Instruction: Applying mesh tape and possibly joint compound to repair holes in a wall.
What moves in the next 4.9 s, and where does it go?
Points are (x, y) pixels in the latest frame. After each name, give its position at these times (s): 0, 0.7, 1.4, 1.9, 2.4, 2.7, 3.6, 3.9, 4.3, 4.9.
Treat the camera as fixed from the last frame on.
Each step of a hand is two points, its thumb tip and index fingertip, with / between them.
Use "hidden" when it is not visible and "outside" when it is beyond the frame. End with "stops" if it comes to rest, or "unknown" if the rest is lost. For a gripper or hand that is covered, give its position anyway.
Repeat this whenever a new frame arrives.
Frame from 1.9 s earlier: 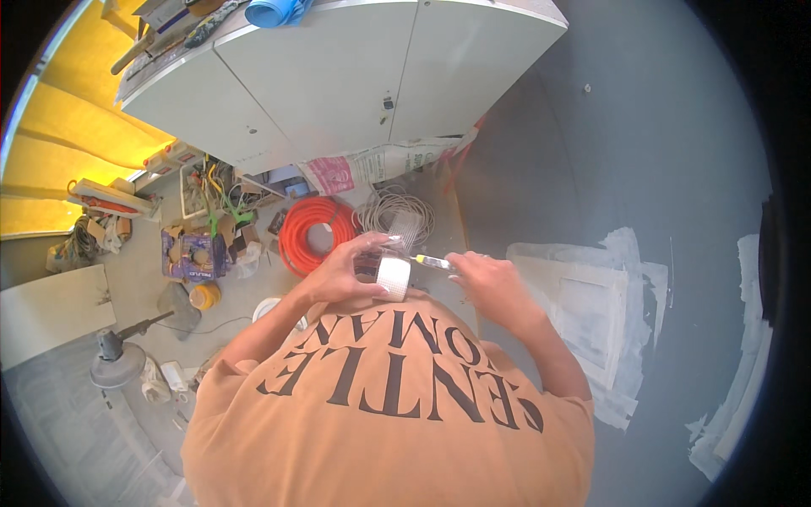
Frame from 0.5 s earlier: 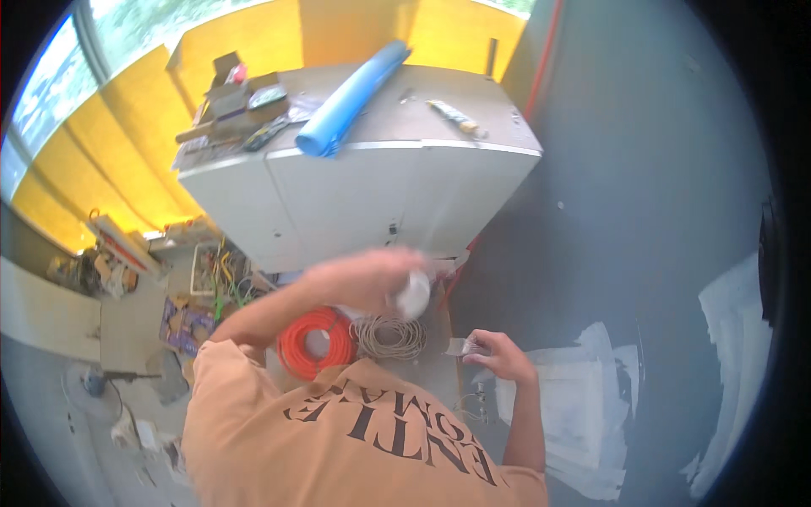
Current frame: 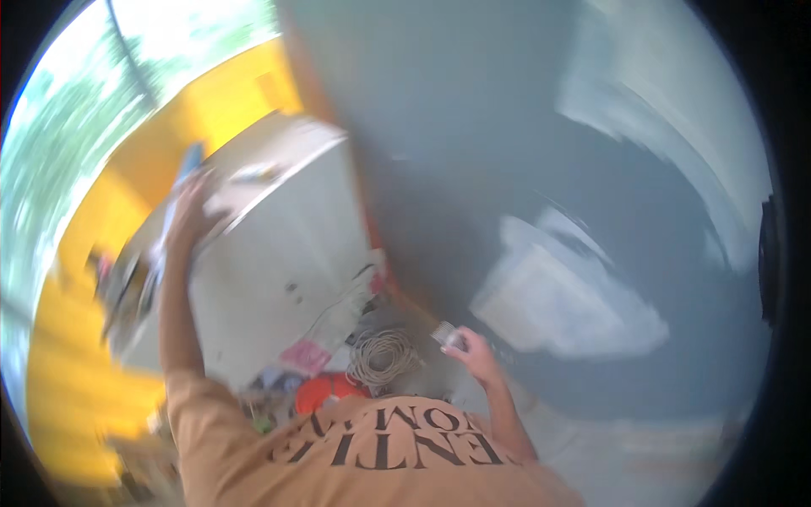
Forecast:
white mesh tape roll: (273, 320) (248, 274) hidden hidden hidden hidden hidden hidden hidden hidden
cut strip of mesh tape: (445, 333) (510, 378) (564, 372) (575, 316) (579, 308) (579, 307) (577, 304) (579, 306) (576, 301) (576, 293)
left hand: (222, 205)/(213, 168) (519, 341)/(527, 334) (583, 340)/(584, 333) (600, 306)/(606, 302) (603, 302)/(618, 301) (603, 297)/(617, 293) (601, 294)/(613, 292) (602, 292)/(613, 293) (558, 321)/(569, 333) (550, 309)/(575, 322)
right hand: (445, 348)/(452, 342) (498, 389)/(510, 380) (532, 396)/(535, 390) (552, 327)/(552, 325) (555, 318)/(553, 323) (556, 316)/(554, 320) stops

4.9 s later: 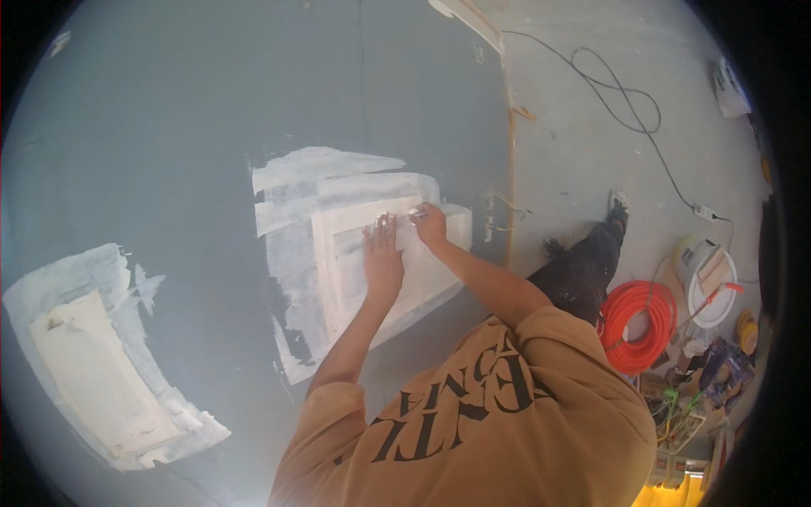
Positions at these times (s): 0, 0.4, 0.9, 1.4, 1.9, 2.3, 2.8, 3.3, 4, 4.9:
left hand: (402, 248)/(392, 214) (370, 258)/(342, 227) (363, 251)/(356, 218) (361, 252)/(352, 220) (357, 257)/(349, 224) (368, 265)/(358, 231) (356, 255)/(348, 220) (387, 273)/(369, 240) (431, 326)/(418, 301) (457, 334)/(434, 324)
right hand: (409, 215)/(414, 208) (410, 215)/(417, 208) (385, 255)/(367, 223) (403, 244)/(391, 208) (417, 246)/(408, 213) (419, 250)/(407, 217) (412, 245)/(392, 217) (423, 237)/(408, 205) (408, 236)/(402, 198) (449, 207)/(441, 193)

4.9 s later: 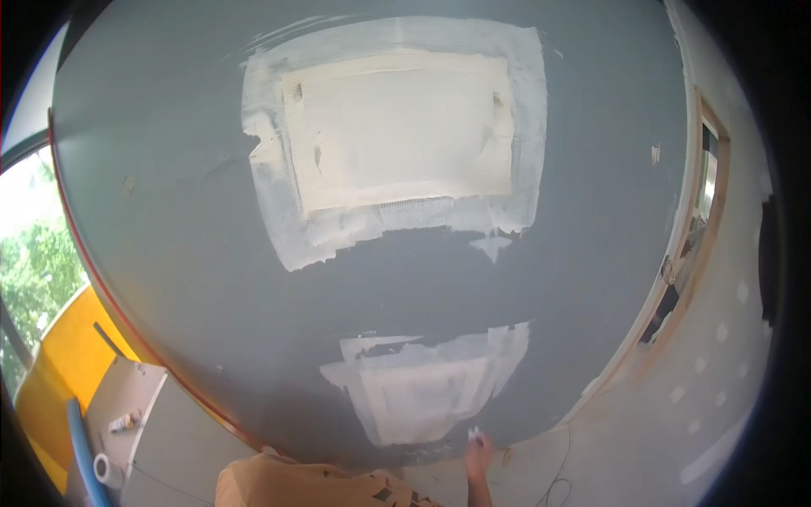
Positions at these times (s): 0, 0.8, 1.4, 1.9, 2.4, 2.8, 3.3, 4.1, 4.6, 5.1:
white mesh tape roll: (106, 470) (106, 470) (106, 470) (106, 470) (106, 470) (106, 470) (85, 452) outside outside outside
left hand: (354, 453)/(354, 430) (359, 501)/(348, 479) outside/(329, 495) outside/(333, 493) (222, 447)/(203, 427) (94, 432)/(71, 409) (103, 466)/(68, 432) (425, 494)/(430, 489) (443, 501)/(447, 498) (454, 479)/(452, 471)
right hand: (473, 434)/(481, 426) outside outside outside outside outside outside outside/(447, 506) outside outside

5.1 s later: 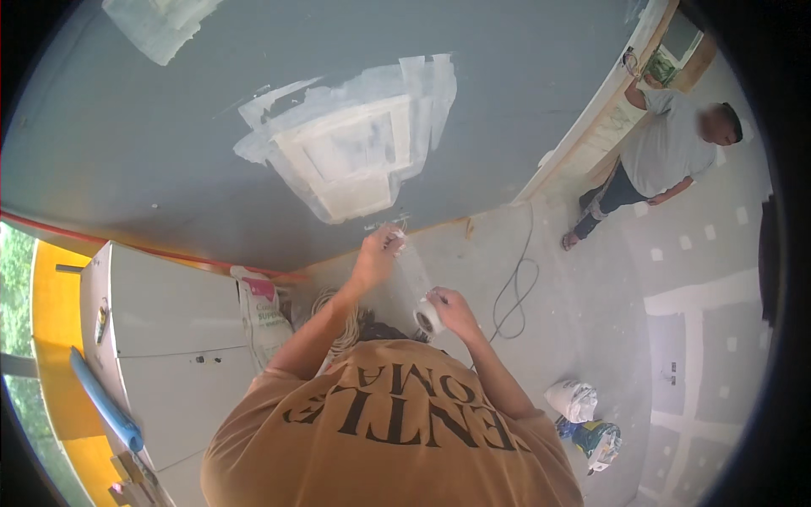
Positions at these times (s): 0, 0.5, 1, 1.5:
white mesh tape roll: (430, 317) (418, 322) (337, 304) hidden
left hand: (400, 239)/(396, 230) (393, 284)/(402, 295) (339, 300)/(339, 279) (266, 357)/(252, 345)
right hand: (428, 292)/(429, 296) (426, 294)/(419, 297) (375, 276)/(385, 268) (353, 187)/(379, 176)

